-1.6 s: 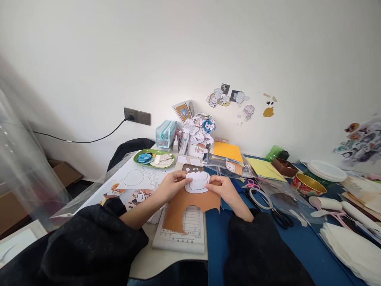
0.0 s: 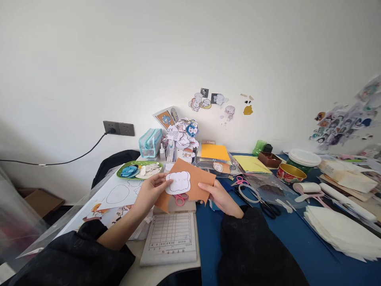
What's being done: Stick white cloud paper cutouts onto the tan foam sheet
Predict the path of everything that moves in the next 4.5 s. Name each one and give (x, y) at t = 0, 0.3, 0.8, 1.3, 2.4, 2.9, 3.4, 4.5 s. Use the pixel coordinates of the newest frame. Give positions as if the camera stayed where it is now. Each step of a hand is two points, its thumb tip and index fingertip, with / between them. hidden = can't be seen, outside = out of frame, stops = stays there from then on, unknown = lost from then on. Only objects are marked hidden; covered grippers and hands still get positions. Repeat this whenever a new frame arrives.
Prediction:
white cloud paper cutout: (178, 183) (181, 185) (229, 155) (262, 164) (263, 168) stops
tan foam sheet: (190, 183) (192, 183) (238, 161) (266, 171) (266, 174) stops
clear zip bag of foam sheets: (214, 163) (214, 163) (214, 163) (214, 163) (215, 160) (214, 155) stops
left hand: (174, 179)/(170, 176) (177, 182)/(172, 179) (170, 173)/(171, 175) (176, 177)/(176, 179) (223, 170)/(224, 171) (221, 167)/(225, 165) (212, 170)/(214, 166) (212, 173)/(214, 176)
right hand: (198, 183)/(195, 174) (201, 181)/(197, 177) (244, 168)/(245, 166) (262, 175)/(267, 170) (233, 174)/(232, 175) unknown

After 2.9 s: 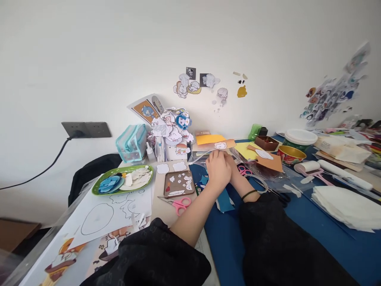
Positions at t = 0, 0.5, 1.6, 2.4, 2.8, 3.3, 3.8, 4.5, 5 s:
left hand: (223, 162)/(227, 157) (213, 165)/(215, 161) (214, 169)/(216, 171) (214, 172)/(213, 171) (214, 171)/(213, 171) (214, 172)/(213, 171) (214, 172)/(213, 171) (219, 168)/(214, 168) (222, 154)/(219, 148)

